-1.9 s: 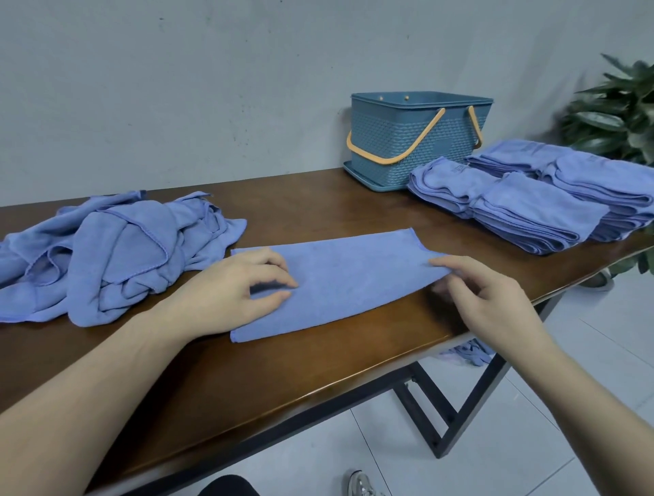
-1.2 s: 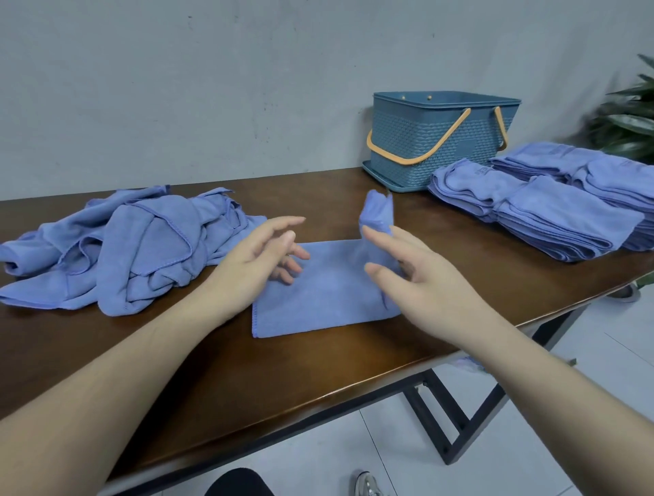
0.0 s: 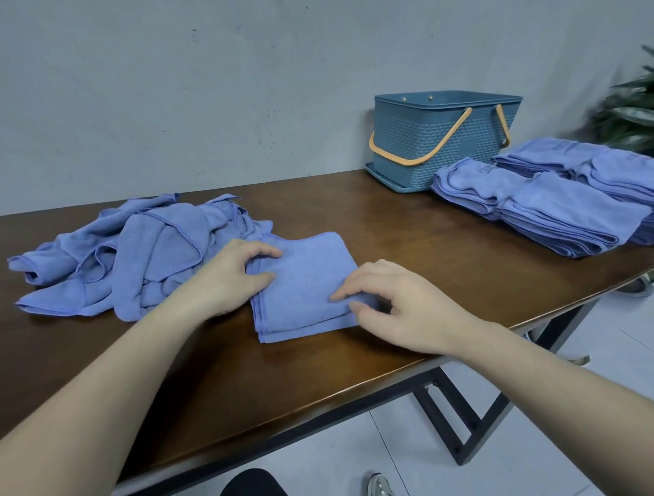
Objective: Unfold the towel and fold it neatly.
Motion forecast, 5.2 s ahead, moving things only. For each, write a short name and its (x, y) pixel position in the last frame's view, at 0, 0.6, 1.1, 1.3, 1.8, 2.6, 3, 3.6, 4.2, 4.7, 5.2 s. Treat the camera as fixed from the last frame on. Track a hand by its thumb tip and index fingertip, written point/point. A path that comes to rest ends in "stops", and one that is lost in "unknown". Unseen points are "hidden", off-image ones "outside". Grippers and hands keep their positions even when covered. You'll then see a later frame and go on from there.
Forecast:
blue towel: (307, 286) (318, 285) (326, 288) (328, 281) (351, 285) (442, 202) (462, 184) (476, 182) (482, 173) stops
blue towel with lettering: (167, 248) (167, 248) (167, 248) (167, 248) (167, 248) (167, 248) (167, 248) (167, 248) (167, 248) (167, 248) (193, 256)
left hand: (273, 273)/(281, 255) (283, 271)/(286, 260) (299, 277)/(305, 271) (299, 274)/(306, 268) (343, 236)/(329, 213) (434, 154)/(432, 155) (449, 159)/(468, 129) (479, 168)/(465, 176) (416, 211)/(416, 198) (257, 273)/(241, 256) (192, 224)/(192, 231)
right hand: (354, 303)/(333, 298) (335, 256)/(337, 230) (341, 272)/(334, 239) (346, 276)/(337, 233) (400, 273)/(355, 231) (521, 182)/(535, 142) (524, 169)/(515, 161) (506, 174)/(508, 170) (448, 181)/(434, 184) (300, 256)/(286, 226) (264, 244)/(250, 223)

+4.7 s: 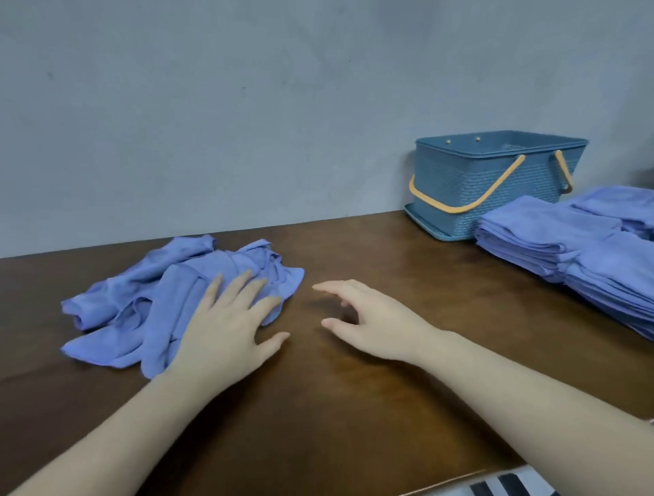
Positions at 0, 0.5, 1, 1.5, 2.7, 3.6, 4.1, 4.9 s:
blue towel with lettering: (199, 291) (225, 298) (241, 293) (315, 297) (364, 315) (383, 326) (377, 337) (372, 342)
left hand: (280, 334)/(267, 311) (221, 279)/(222, 283) (296, 301)/(305, 291) (309, 331)/(296, 304) (361, 312)/(361, 305) (343, 265)/(336, 247) (323, 314)/(343, 280) (325, 297)/(323, 289)
right hand: (326, 321)/(313, 285) (290, 302)/(277, 279) (297, 304)/(287, 292) (353, 248)/(346, 241) (444, 314)/(425, 295) (450, 321)/(430, 283) (457, 317)/(482, 346) (426, 300)/(416, 299)

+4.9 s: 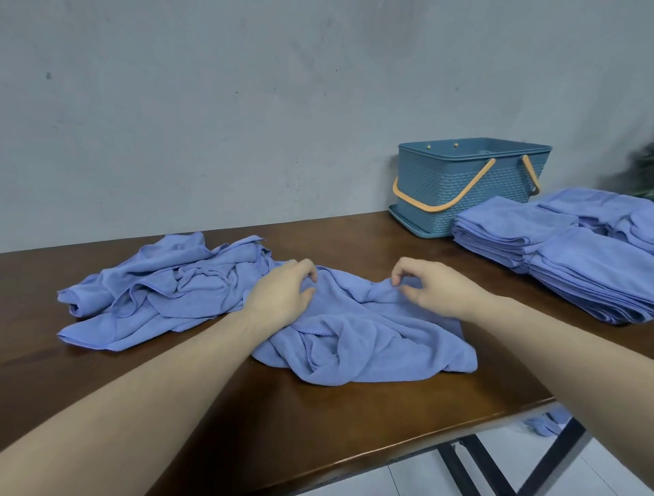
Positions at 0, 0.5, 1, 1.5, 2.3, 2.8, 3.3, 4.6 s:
blue towel with lettering: (358, 332) (352, 307) (346, 317) (344, 301) (333, 315) (351, 317) (355, 323) (380, 346)
left hand: (313, 286)/(312, 279) (289, 231)/(302, 236) (316, 249)/(329, 239) (330, 251)/(327, 262) (302, 314)/(298, 301) (323, 368)/(322, 330) (327, 328)/(330, 316) (342, 326)/(310, 346)
right hand: (406, 288)/(397, 286) (425, 247)/(402, 237) (381, 241)/(373, 229) (360, 269)/(353, 266) (351, 351)/(352, 350) (415, 330)/(412, 326) (371, 346)/(367, 350) (446, 334)/(457, 324)

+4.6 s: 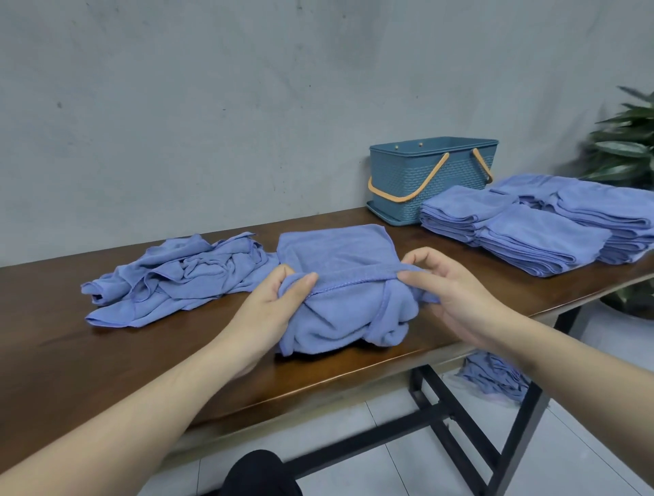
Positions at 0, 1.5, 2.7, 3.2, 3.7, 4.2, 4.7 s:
blue towel with lettering: (345, 289) (349, 293) (339, 284) (339, 288) (338, 281) (341, 273) (334, 259)
left hand: (315, 274)/(293, 294) (270, 245)/(269, 243) (287, 220)/(288, 227) (287, 237)/(267, 203) (293, 237)/(272, 202) (324, 244)/(328, 245) (386, 298)/(382, 292)
right hand: (394, 278)/(403, 271) (439, 260)/(410, 242) (384, 222)/(365, 215) (382, 241)/(380, 226) (385, 259)/(379, 245) (399, 255)/(394, 242) (395, 281)/(397, 274)

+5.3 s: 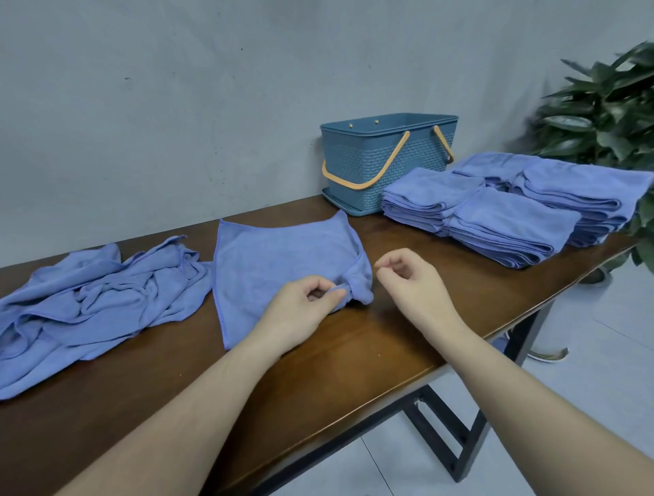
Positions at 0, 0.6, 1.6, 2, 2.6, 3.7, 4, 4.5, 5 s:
blue towel with lettering: (286, 268) (288, 271) (306, 285) (303, 287) (294, 293) (299, 299) (301, 326) (305, 340) (304, 343)
left hand: (343, 287)/(339, 299) (335, 285)/(333, 297) (250, 328)/(229, 308) (252, 347)/(243, 328) (192, 361)/(217, 348) (217, 352)/(218, 349) (209, 380)/(214, 357) (156, 372)/(178, 391) (183, 378)/(186, 376)
right hand: (381, 272)/(378, 273) (389, 266)/(376, 263) (409, 284)/(400, 281) (383, 328)/(376, 310) (387, 320)/(378, 315) (423, 320)/(392, 304) (422, 347)/(407, 316) (438, 324)/(420, 340) (420, 318)/(401, 282)

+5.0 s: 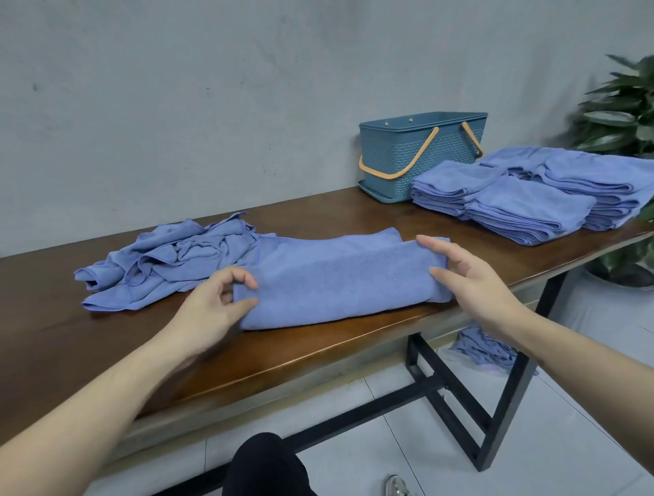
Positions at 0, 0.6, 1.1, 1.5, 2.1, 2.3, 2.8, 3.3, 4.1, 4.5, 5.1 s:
blue towel with lettering: (339, 280) (339, 253) (336, 265) (330, 258) (330, 258) (325, 258) (298, 255) (284, 251) (289, 267) (296, 271) (303, 268)
left hand: (253, 299)/(259, 290) (263, 254)/(264, 218) (266, 261)/(271, 236) (278, 255)/(286, 253) (291, 266)/(303, 252) (290, 265)/(301, 250) (268, 221)/(282, 217) (275, 254)/(278, 223) (262, 259)/(263, 243) (263, 260)/(264, 253) (275, 258)/(278, 257)
right hand: (432, 271)/(416, 240) (415, 227)/(401, 195) (396, 236)/(385, 220) (390, 284)/(377, 262) (414, 252)/(391, 245) (389, 246)/(372, 240) (297, 264)/(286, 243) (294, 289)/(277, 254) (325, 271)/(318, 270) (324, 251)/(328, 254) (324, 260)/(324, 239)

